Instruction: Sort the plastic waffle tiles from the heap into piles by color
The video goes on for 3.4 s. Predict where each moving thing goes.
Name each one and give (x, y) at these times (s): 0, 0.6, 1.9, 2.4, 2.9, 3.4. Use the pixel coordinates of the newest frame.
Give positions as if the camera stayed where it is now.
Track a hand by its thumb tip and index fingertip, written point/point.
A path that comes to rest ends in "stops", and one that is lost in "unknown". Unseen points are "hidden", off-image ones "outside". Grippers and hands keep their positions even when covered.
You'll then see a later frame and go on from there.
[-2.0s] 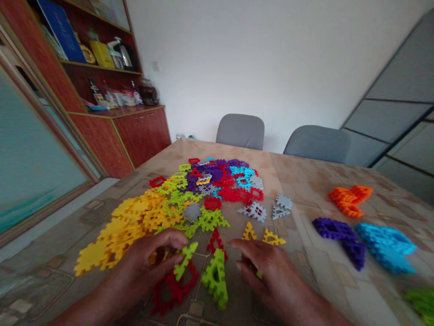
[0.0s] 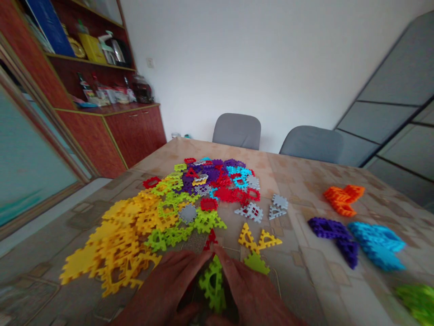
stack of lime green triangle tiles: (214, 283) (214, 283) (219, 284) (220, 294) (219, 294) (223, 300)
red triangle tile: (212, 240) (212, 240) (212, 240) (212, 240) (212, 240) (213, 249)
left hand: (193, 296)/(215, 253) (193, 293)/(212, 265) (191, 299)/(218, 255) (186, 276)/(188, 275) (189, 296)/(192, 297) (187, 301)/(198, 296)
right hand: outside/(207, 244) outside/(207, 244) outside/(219, 254) outside/(199, 270) outside/(207, 272) outside/(209, 274)

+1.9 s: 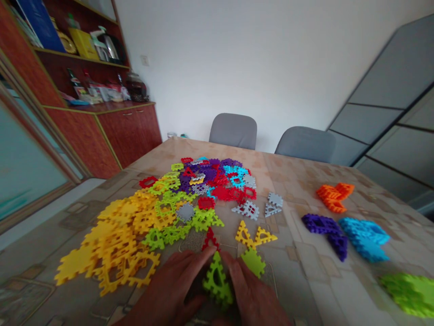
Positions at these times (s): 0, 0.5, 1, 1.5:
stack of lime green triangle tiles: (218, 280) (219, 289) (218, 289) (221, 295)
left hand: (190, 296)/(216, 252) (185, 273)/(187, 272) (188, 292)/(191, 293) (185, 298)/(197, 292)
right hand: (224, 325)/(217, 251) outside/(198, 266) (224, 325)/(206, 268) (218, 321)/(208, 270)

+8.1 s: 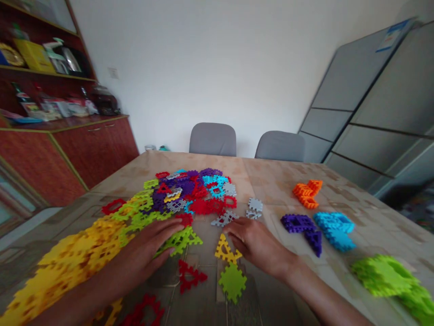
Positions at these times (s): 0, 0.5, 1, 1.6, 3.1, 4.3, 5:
yellow triangle tile: (224, 248) (224, 248) (224, 248) (224, 248) (206, 250) stops
yellow triangle tile: (244, 246) (244, 246) (244, 246) (235, 245) hidden (244, 235) (242, 237)
left hand: (172, 244)/(184, 226) (198, 256)/(212, 240) (182, 247)/(196, 232) (179, 235)/(192, 222) (170, 240)/(186, 215) unknown
right hand: (230, 236)/(225, 242) (238, 223)/(230, 226) (248, 223)/(238, 228) (237, 242)/(224, 237) (221, 258)/(211, 261) (225, 262)/(219, 267) (222, 272)/(214, 272)

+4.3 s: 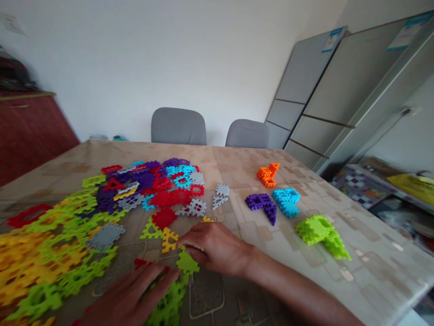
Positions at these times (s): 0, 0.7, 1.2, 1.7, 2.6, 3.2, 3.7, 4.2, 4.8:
lime green triangle tile: hidden hidden (180, 302) (180, 302) (175, 305) (189, 266) hidden hidden hidden
lime green square window tile: hidden hidden (137, 284) (149, 308) (134, 325) outside outside (152, 314) (152, 314)
lime green solid square tile: (188, 263) (188, 263) (188, 263) (188, 263) (177, 255) (191, 230) stops
yellow triangle tile: (169, 239) (169, 239) (169, 239) (169, 239) (169, 239) (176, 230) stops
right hand: (187, 249)/(181, 256) (184, 260)/(176, 262) (190, 249)/(182, 255) (192, 245)/(189, 252) (179, 313)/(174, 289) (192, 280)/(181, 265) outside/(131, 310) outside/(145, 285) outside/(142, 294)

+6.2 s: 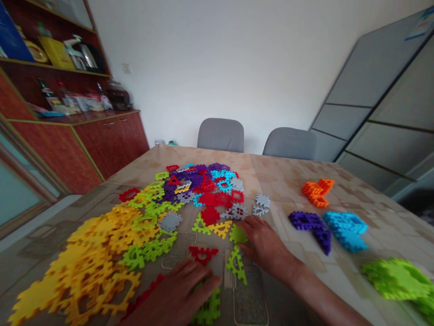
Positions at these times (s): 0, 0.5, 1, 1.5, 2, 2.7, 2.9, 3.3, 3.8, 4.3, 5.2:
lime green square window tile: hidden hidden hidden hidden (163, 192) (169, 193) (191, 237) (193, 251) (198, 252) (197, 255) (208, 300)
lime green square window tile: hidden hidden hidden hidden hidden hidden hidden (177, 225) (197, 246) (196, 252) (208, 297)
gray solid square tile: (171, 221) (171, 221) (171, 221) (181, 239) (184, 245) stops
left hand: outside/(232, 284) (206, 293)/(217, 258) (153, 203)/(158, 188) (172, 224)/(174, 222) (169, 204)/(177, 192) (172, 203)/(179, 190) (181, 251)/(198, 229) (172, 238)/(182, 212) (193, 264)/(198, 234) (181, 260)/(208, 249) outside/(216, 274)
right hand: (242, 244)/(238, 233) (242, 241)/(232, 234) (241, 242)/(231, 232) (241, 243)/(231, 231) (241, 243)/(231, 232) (243, 244)/(232, 234) (238, 239)/(231, 237) (239, 242)/(232, 241) (236, 247)/(226, 244) (237, 245)/(230, 243) (243, 243)/(237, 242)

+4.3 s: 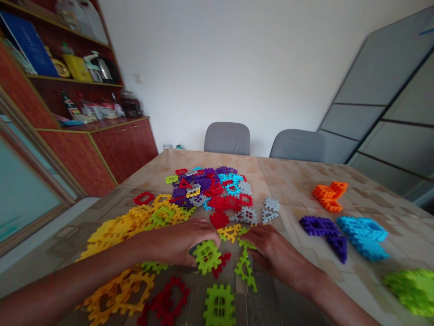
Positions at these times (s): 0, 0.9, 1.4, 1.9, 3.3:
lime green square window tile: (207, 258) (219, 305) (219, 307) (220, 311) (228, 299)
lime green square window tile: (206, 255) (219, 302) (219, 304) (220, 310) (228, 297)
left hand: (192, 263)/(218, 252) outside/(226, 279) (189, 257)/(198, 246) (210, 287)/(213, 298) (176, 238)/(179, 208)
right hand: (247, 250)/(239, 248) (253, 248)/(246, 246) outside/(212, 278) (218, 297)/(219, 290) (231, 295)/(224, 271)

